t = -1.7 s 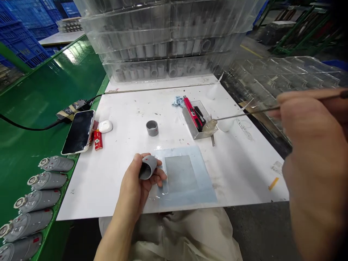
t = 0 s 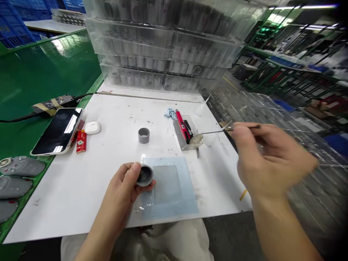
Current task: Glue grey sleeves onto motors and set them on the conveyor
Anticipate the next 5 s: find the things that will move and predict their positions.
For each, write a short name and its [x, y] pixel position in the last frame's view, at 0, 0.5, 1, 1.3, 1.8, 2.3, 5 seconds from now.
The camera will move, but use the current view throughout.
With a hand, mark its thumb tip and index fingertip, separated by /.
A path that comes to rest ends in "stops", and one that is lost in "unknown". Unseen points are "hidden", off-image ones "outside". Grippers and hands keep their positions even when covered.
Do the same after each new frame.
thin metal applicator rod: [228, 130] [204, 133] [190, 180] [162, 169] [160, 166] [241, 137] hidden
right hand: [239, 126]/[236, 131] [206, 132]/[205, 135] [197, 179]/[192, 178] [162, 169]/[157, 171] [161, 166]/[160, 169] [247, 136]/[245, 140] unknown

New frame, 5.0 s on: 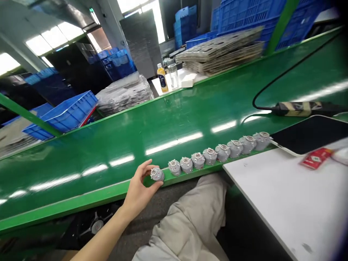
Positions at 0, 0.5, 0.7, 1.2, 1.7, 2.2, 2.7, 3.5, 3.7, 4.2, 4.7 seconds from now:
grey cylindrical motor assembly with red mark: [158, 175] [162, 170] [165, 172] hidden hidden hidden hidden hidden hidden hidden hidden
left hand: [161, 180]/[152, 161] [165, 177]/[157, 155] [163, 183]/[156, 164] outside unknown

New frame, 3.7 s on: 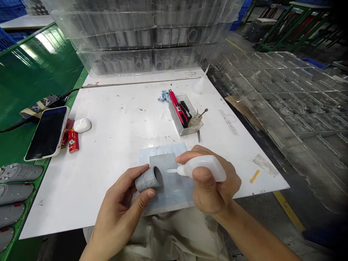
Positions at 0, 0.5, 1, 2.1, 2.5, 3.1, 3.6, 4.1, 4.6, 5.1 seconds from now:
white glue bottle with nozzle: [202, 168] [203, 168] [201, 168] [201, 158] [200, 158] [208, 157] [203, 158] [197, 158] [205, 157] [204, 157]
left hand: [150, 186]/[148, 168] [153, 186]/[150, 169] [153, 185]/[150, 169] [152, 186]/[150, 169] [152, 186]/[151, 169] [151, 189]/[148, 179] [151, 187]/[149, 171] [151, 188]/[150, 171] [155, 188]/[147, 171] [153, 188]/[146, 173]
right hand: [193, 167]/[178, 164] [193, 168]/[179, 165] [192, 168]/[179, 170] [197, 150]/[179, 164] [194, 150]/[179, 164] [210, 145]/[186, 159] [199, 152]/[181, 159] [192, 150]/[177, 163] [210, 143]/[186, 160] [208, 146]/[184, 157]

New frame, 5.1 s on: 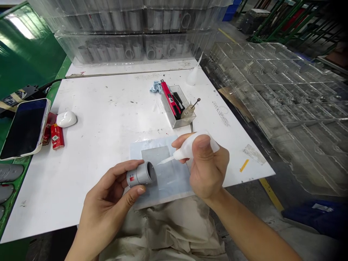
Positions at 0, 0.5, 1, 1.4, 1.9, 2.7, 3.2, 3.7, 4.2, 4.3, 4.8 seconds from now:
white glue bottle with nozzle: [195, 146] [193, 145] [190, 145] [195, 145] [192, 145] [191, 145] [195, 146] [193, 148] [184, 150] [183, 150] [185, 148]
left hand: [144, 182]/[138, 167] [144, 183]/[140, 167] [145, 184]/[141, 169] [145, 182]/[140, 167] [143, 182]/[139, 166] [143, 182]/[140, 168] [143, 182]/[139, 165] [144, 184]/[135, 189] stops
right hand: [200, 135]/[176, 149] [192, 134]/[172, 148] [186, 131]/[171, 149] [196, 129]/[175, 148] [191, 131]/[172, 146] [188, 131]/[171, 146] [193, 130]/[175, 148] [194, 133]/[174, 152] [179, 134]/[165, 155] [178, 134]/[165, 155] [180, 132]/[166, 151]

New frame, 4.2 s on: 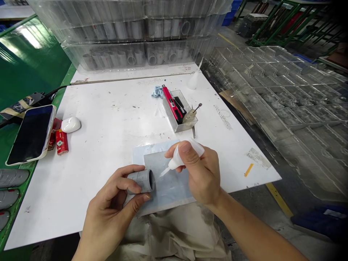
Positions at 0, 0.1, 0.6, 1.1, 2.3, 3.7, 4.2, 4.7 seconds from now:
white glue bottle with nozzle: [186, 154] [186, 155] [187, 152] [192, 153] [191, 150] [212, 110] [208, 111] [208, 111]
left hand: [148, 190]/[138, 196] [148, 190]/[138, 196] [148, 191]/[138, 195] [146, 189]/[136, 188] [145, 187]/[139, 181] unknown
right hand: [181, 140]/[168, 160] [181, 140]/[168, 160] [183, 138]/[169, 156] [189, 138]/[172, 158] [187, 137]/[171, 154] [208, 111]/[208, 106] [273, 90]/[274, 90] [271, 85]/[273, 88]

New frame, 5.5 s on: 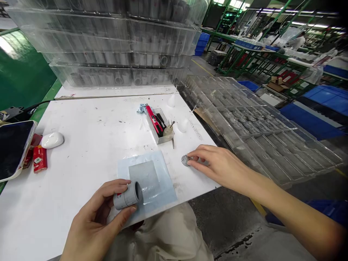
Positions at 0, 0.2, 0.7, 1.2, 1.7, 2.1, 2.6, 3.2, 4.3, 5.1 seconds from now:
grey plastic sleeve with red mark: [128, 196] [128, 196] [129, 194] [128, 195] [125, 192] [126, 193] [125, 193] [126, 193] [126, 189] [138, 183]
small grey motor cap with metal fittings: [185, 160] [185, 160] [183, 158] [152, 185] [148, 188] [144, 191] [141, 190] [140, 190] [140, 183] [138, 187]
left hand: [129, 200]/[124, 190] [128, 200]/[123, 190] [131, 202]/[126, 182] [130, 202]/[123, 191] [127, 201]/[126, 196] [128, 199]/[125, 186] [127, 199]/[124, 186] [128, 199]/[124, 186] [129, 195]/[118, 181] [141, 189]/[129, 168]
right hand: [191, 161]/[188, 158] [194, 161]/[185, 155] [186, 157]/[186, 157] [161, 189]/[153, 184] [156, 192]/[149, 187] [155, 195]/[146, 190] [151, 193]/[143, 187] [150, 193]/[142, 188] [146, 193]/[139, 180] [172, 125]/[173, 122]

